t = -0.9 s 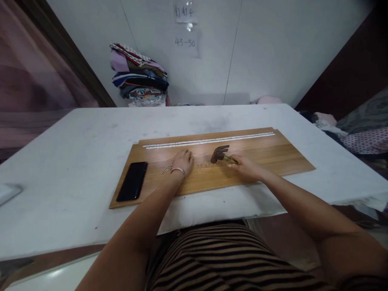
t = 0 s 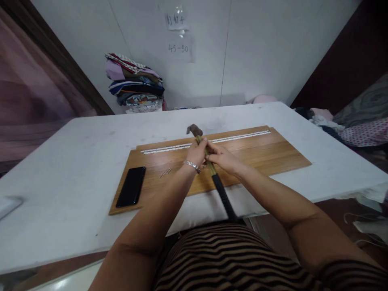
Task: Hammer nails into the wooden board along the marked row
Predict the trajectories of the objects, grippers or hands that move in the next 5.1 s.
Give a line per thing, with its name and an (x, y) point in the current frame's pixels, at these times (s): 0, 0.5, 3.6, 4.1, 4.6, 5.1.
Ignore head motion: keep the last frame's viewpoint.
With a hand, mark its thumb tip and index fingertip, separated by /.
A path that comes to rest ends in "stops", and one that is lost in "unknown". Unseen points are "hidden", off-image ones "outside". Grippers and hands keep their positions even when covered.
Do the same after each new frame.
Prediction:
claw hammer with yellow and black handle: (206, 155) (183, 165) (202, 161) stops
left hand: (208, 137)/(208, 142) (197, 154)/(193, 159) (207, 163)/(209, 165) stops
right hand: (204, 159)/(193, 148) (256, 145)/(256, 146) (235, 149)/(235, 148) stops

